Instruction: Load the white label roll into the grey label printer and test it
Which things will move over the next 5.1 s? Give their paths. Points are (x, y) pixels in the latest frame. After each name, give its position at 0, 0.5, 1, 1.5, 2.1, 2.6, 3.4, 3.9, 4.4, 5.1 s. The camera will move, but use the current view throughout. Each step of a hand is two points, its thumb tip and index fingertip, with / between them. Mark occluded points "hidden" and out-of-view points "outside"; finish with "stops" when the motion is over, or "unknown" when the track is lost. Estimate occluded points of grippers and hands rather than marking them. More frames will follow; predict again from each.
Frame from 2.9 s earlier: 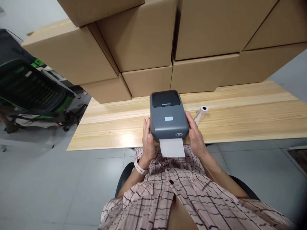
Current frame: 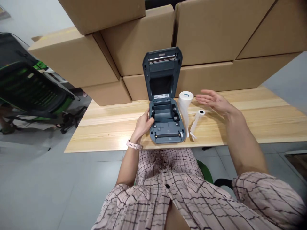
grey label printer lid: (162, 73) (162, 73) (162, 73) (162, 73) (162, 73) (162, 73) (167, 105) (165, 118) (162, 73) (162, 73)
small white paper roll: (200, 116) (209, 115) (165, 122) (164, 122) (165, 122) (165, 122) (165, 124) hidden hidden hidden
left hand: (152, 119)/(152, 108) (153, 119)/(152, 108) (153, 118)/(151, 108) (154, 117)/(151, 108) (157, 117)/(154, 107) (159, 119)/(150, 108) (150, 136)/(140, 120) (160, 127)/(147, 113) (161, 146)/(169, 155) unknown
right hand: (200, 106)/(200, 94) (209, 119)/(195, 113) (160, 124)/(154, 117) (165, 131)/(159, 124) (166, 139)/(159, 133) (167, 142)/(159, 136) (193, 98)/(174, 95) (180, 125)/(169, 122) (182, 125)/(169, 122) (174, 128)/(166, 123)

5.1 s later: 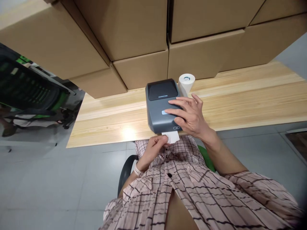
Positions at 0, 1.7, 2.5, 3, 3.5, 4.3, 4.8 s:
large white label roll: (186, 84) (186, 84) (186, 84) (185, 86) (179, 88) (163, 103) (161, 100)
small white paper roll: hidden (164, 110) (205, 103) stops
right hand: (173, 116)/(165, 112) (160, 108)/(154, 107) (202, 107)/(202, 99) (188, 92)/(183, 77) (176, 96)/(170, 87) (160, 114)/(159, 103) (158, 120)/(153, 109)

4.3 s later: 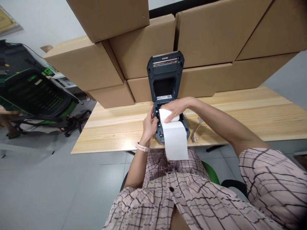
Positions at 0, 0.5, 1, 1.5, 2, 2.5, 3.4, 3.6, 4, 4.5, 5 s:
grey label printer lid: (165, 75) (165, 75) (165, 75) (165, 75) (165, 75) (165, 75) (170, 117) stops
left hand: (156, 118)/(154, 104) (156, 118)/(156, 107) (156, 117)/(156, 107) (157, 116)/(155, 107) (157, 116)/(156, 108) (167, 131)/(152, 120) (158, 129)/(145, 118) (162, 127)/(150, 117) (162, 133)/(152, 122) (174, 152)/(172, 159) (148, 139)/(149, 138)
right hand: (165, 124)/(164, 116) (164, 130)/(159, 120) (163, 144)/(160, 129) (165, 143)/(161, 134) (165, 144)/(162, 134) (194, 87)/(188, 80) (183, 125)/(174, 117) (181, 127)/(185, 109) (181, 128)/(186, 108) (181, 127)/(182, 112) (180, 125)/(170, 124)

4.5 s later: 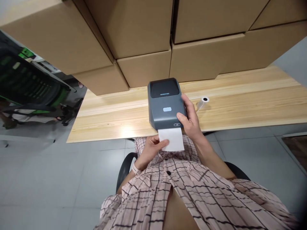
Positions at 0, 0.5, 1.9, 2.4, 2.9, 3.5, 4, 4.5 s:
grey label printer lid: (166, 103) (165, 104) (164, 60) (161, 51) stops
large white label roll: (164, 100) (164, 100) (164, 100) (164, 100) (164, 101) (201, 81) (187, 89) (188, 88)
small white paper roll: (203, 103) (203, 103) (203, 103) (203, 103) (203, 103) (203, 103) (203, 103) (208, 98)
left hand: (169, 140)/(167, 146) (142, 127)/(144, 127) (145, 90)/(143, 83) (154, 106)/(150, 92) (152, 107)/(146, 89) (153, 107)/(147, 89) (153, 108)/(150, 91) (153, 107)/(151, 92)
right hand: (177, 114)/(179, 98) (176, 112)/(166, 111) (184, 37)/(180, 19) (166, 44)/(170, 19) (160, 108)/(155, 97) (197, 86)/(190, 65) (187, 92)/(184, 76) (205, 106)/(199, 101)

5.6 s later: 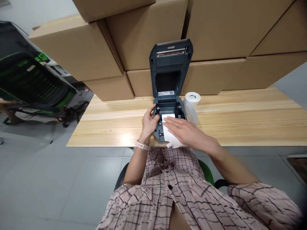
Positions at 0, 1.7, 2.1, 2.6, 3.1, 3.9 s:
grey label printer lid: (169, 67) (173, 75) (171, 116) (172, 116) (172, 116) (173, 109)
left hand: (158, 115)/(157, 104) (173, 137)/(149, 118) (165, 134)/(144, 115) (168, 128)/(154, 112) (178, 142)/(182, 147) (147, 126)/(149, 118)
right hand: (169, 130)/(161, 123) (209, 64)/(188, 55) (185, 127)/(176, 119) (186, 127)/(176, 119) (188, 126)/(176, 120) (196, 127)/(192, 109)

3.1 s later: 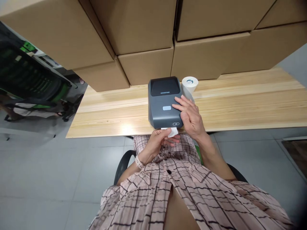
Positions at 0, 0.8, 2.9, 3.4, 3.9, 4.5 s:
grey label printer lid: (166, 102) (166, 94) (162, 48) stops
large white label roll: (189, 87) (189, 87) (189, 87) (189, 87) (189, 86) (163, 99)
small white paper roll: hidden hidden (223, 101) (203, 103) stops
left hand: (172, 128)/(176, 133) (141, 114)/(143, 106) (152, 103)/(152, 90) (153, 101)/(151, 89) unknown
right hand: (182, 111)/(170, 106) (189, 112)/(185, 93) (219, 105)/(218, 97) (208, 102)/(205, 89) (188, 92)/(183, 85) (162, 109)/(163, 99)

